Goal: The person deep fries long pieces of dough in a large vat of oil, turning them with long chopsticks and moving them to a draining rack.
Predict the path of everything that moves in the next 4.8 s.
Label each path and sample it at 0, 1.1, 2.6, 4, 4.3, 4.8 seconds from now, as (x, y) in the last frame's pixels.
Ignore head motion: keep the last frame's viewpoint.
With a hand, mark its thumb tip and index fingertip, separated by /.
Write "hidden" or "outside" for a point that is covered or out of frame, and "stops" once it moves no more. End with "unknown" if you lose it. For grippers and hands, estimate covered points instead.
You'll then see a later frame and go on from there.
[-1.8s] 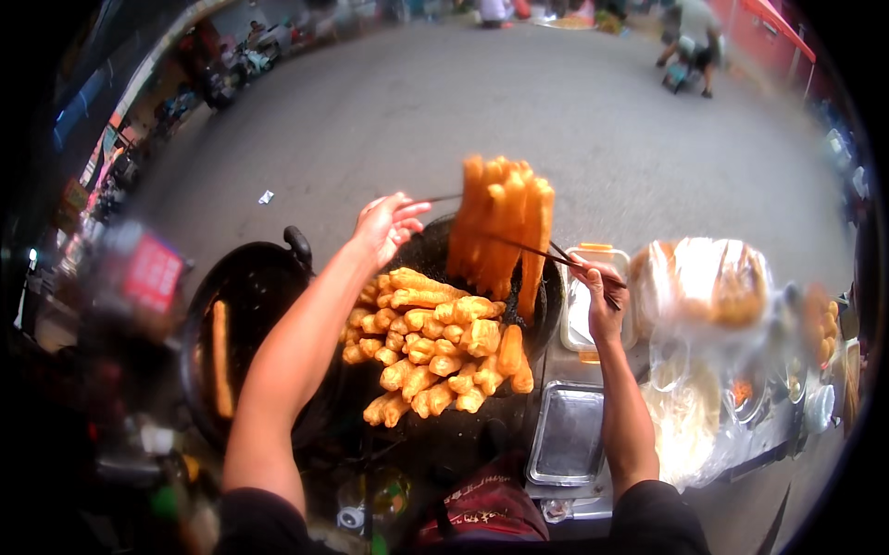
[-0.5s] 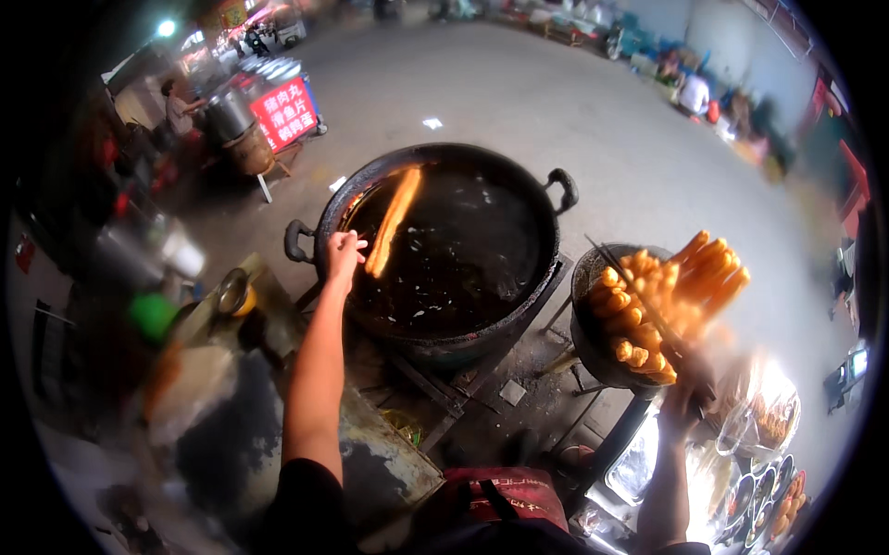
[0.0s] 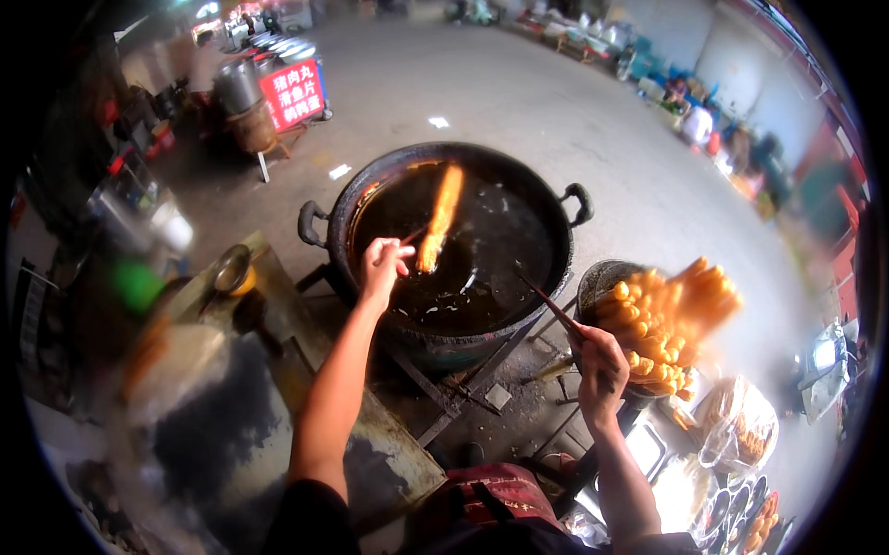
long golden fried dough stick: (442, 218) (467, 242) (469, 260) (493, 280) (450, 266) (457, 250)
pair of long dark chopsticks: (556, 308) (488, 348) (474, 355) hidden hidden hidden
thin metal rod with brown handle: (413, 237) (431, 363) (266, 349) (260, 357) stops
clear plastic wrap sheet: hidden hidden (177, 410) (177, 510) (182, 527) (188, 522)
left hand: (394, 241)/(399, 244) (424, 393)/(421, 375) (258, 381)/(263, 364) (199, 544)/(183, 541) (215, 551)/(202, 549) (169, 512)/(162, 511)
right hand: (588, 345)/(581, 333) (487, 395)/(481, 377) (468, 410)/(458, 395) (520, 388)/(512, 371) (496, 368)/(488, 350) (492, 330)/(489, 313)

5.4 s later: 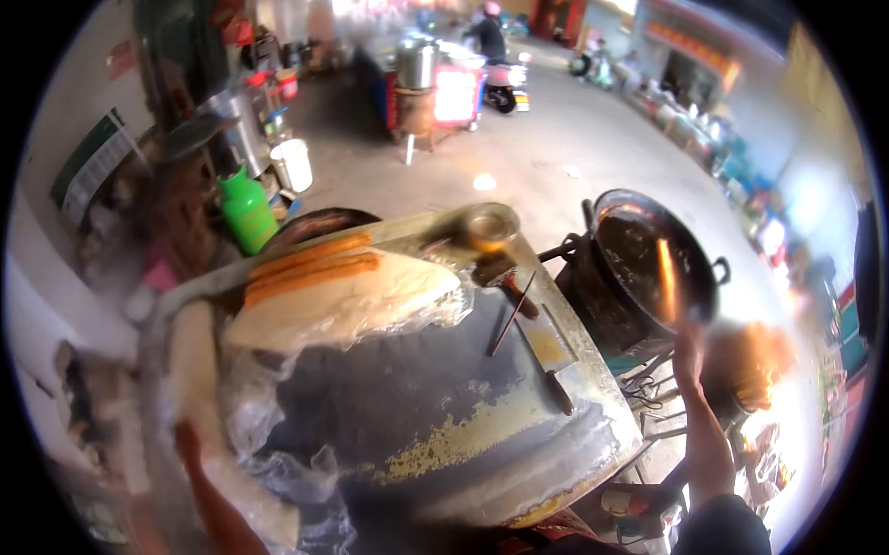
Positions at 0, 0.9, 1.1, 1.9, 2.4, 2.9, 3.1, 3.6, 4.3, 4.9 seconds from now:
long golden fried dough stick: (667, 280) (677, 276) (681, 280) (691, 280) (704, 285) (701, 290) (698, 288) (695, 292) (700, 288) (695, 282)
clear plastic wrap sheet: (243, 479) (260, 471) (254, 466) (295, 498) stops
left hand: (189, 422)/(179, 410) (184, 405)/(183, 408) (174, 403)/(175, 408) (466, 469)/(459, 453) (471, 468)/(456, 451) (468, 467)/(455, 450) (470, 466)/(456, 449) (471, 465)/(457, 448) (454, 468)/(436, 456) (449, 468)/(433, 455)
right hand: (684, 331)/(681, 321) (691, 327)/(689, 318) (690, 327)/(688, 318) (693, 339)/(690, 329) (705, 339)/(707, 332) (706, 329)/(706, 325) (706, 329)/(706, 326) (714, 329)/(713, 326) (712, 322)/(710, 319) (712, 319)/(711, 317)

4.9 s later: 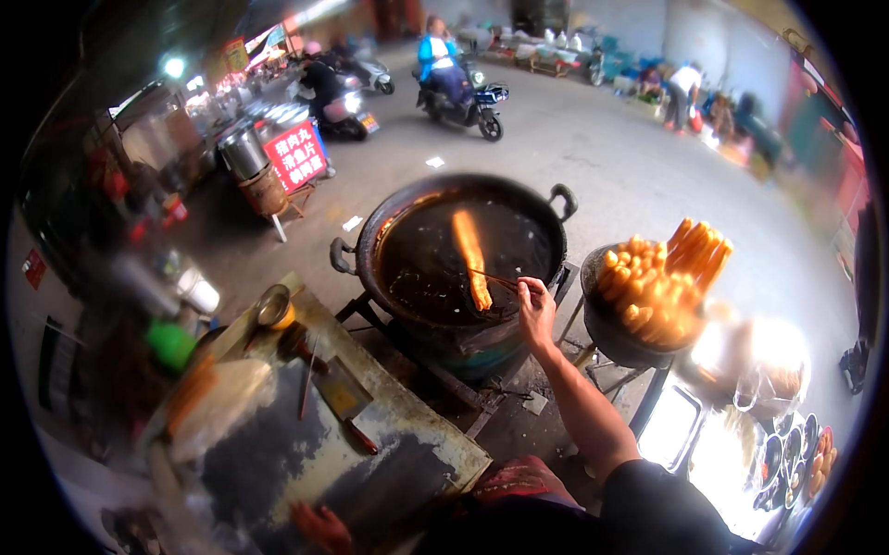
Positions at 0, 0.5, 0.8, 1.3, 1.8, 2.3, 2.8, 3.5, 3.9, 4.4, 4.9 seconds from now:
long golden fried dough stick: (472, 259) (477, 264) (471, 263) (474, 262) (475, 265) (479, 263) (484, 264) (486, 264) (496, 263) (482, 261) (472, 260)
pair of long dark chopsticks: (500, 280) (507, 294) (511, 301) (508, 291) (502, 294) (501, 290) (504, 285) (501, 274) (515, 270) (495, 279) (508, 290)
right hand: (522, 286)/(521, 283) (523, 298)/(519, 297) (521, 297)/(517, 291) (530, 303)/(529, 293) (526, 308)/(527, 299) (529, 305)/(527, 296) (529, 301)/(525, 290) (524, 285)/(523, 280) (525, 275)/(526, 273) (507, 287)/(506, 284) (517, 298)/(510, 292)

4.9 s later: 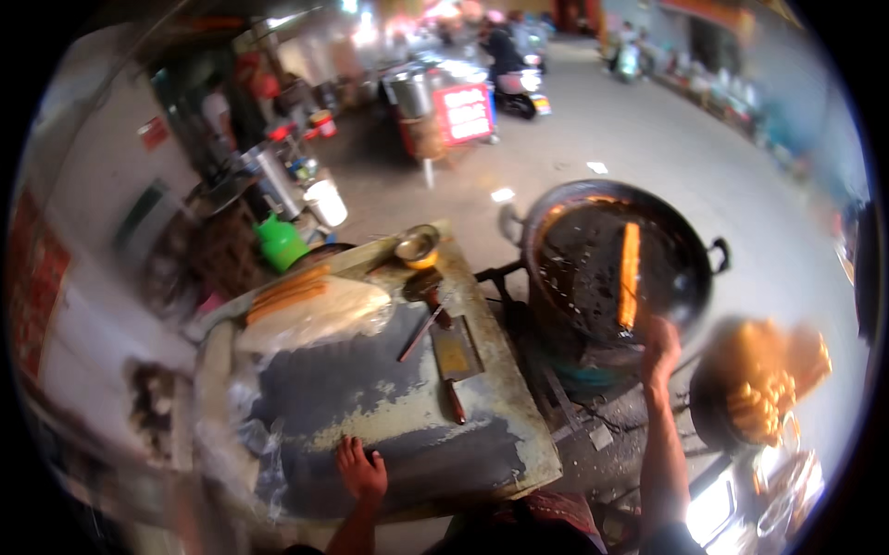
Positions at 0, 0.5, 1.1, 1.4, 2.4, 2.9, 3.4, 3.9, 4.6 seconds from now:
pair of long dark chopsticks: (651, 317) (658, 333) (653, 354) (647, 352) (647, 351) (648, 356) (647, 354) stops
left hand: (375, 456)/(357, 442) (378, 455)/(359, 442) (379, 454)/(361, 440) (374, 458)/(355, 442) (380, 457)/(360, 442) (368, 444)/(347, 432) (359, 436)/(339, 431) stops
right hand: (655, 328)/(652, 320) (662, 352)/(662, 341) (644, 385)/(644, 374) (637, 387)/(638, 378) (643, 385)/(643, 373) (642, 387)/(643, 377) stops

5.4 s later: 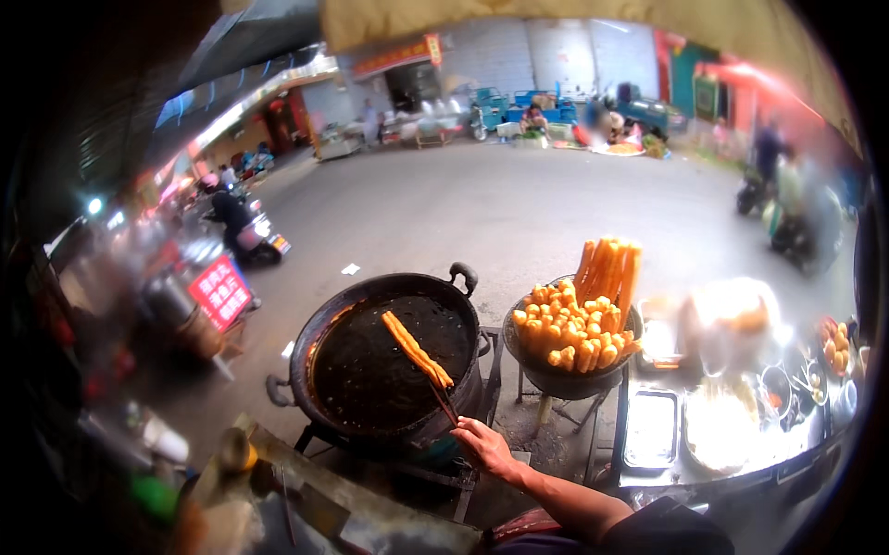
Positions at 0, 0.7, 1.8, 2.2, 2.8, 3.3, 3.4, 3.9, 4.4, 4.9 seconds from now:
long golden fried dough stick: (417, 350) (422, 346) (429, 342) (428, 340) (434, 338) (430, 337) (418, 341) (425, 339) (429, 344) (422, 352)
pair of long dark chopsticks: (444, 401) (445, 404) (445, 408) (444, 402) (431, 380) (438, 387) (417, 383) (442, 367) (443, 374) (434, 388)
right hand: (462, 443)/(457, 432) (459, 446)/(452, 433) (460, 444)/(450, 431) (454, 435)/(446, 420) (436, 391)/(436, 383) (443, 390)/(444, 384) (429, 394)/(429, 387) (449, 377)/(451, 371) (446, 384)/(445, 386) (441, 398)/(436, 395)

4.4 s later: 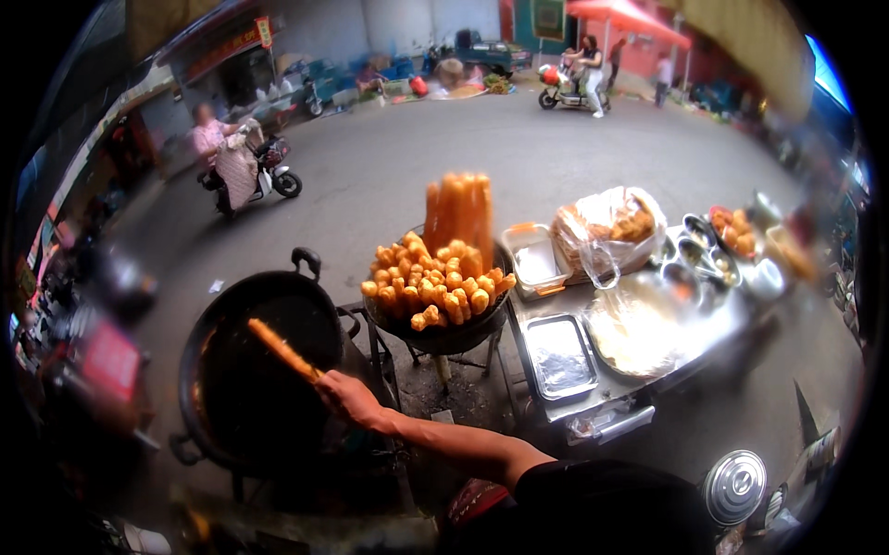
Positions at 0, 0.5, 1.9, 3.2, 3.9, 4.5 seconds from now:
long golden fried dough stick: (285, 351) (279, 364) (271, 373) (281, 366) (277, 372) (269, 370)
pair of long dark chopsticks: (311, 377) (306, 397) (303, 401) (310, 401) (309, 388) (297, 388)
left hand: (249, 547)/(242, 546) outside outside outside outside outside
right hand: (318, 387)/(319, 390) (317, 406)/(312, 404) (312, 407)/(310, 411) (326, 407)/(318, 408) (333, 388)/(331, 383) (318, 390)/(314, 388)

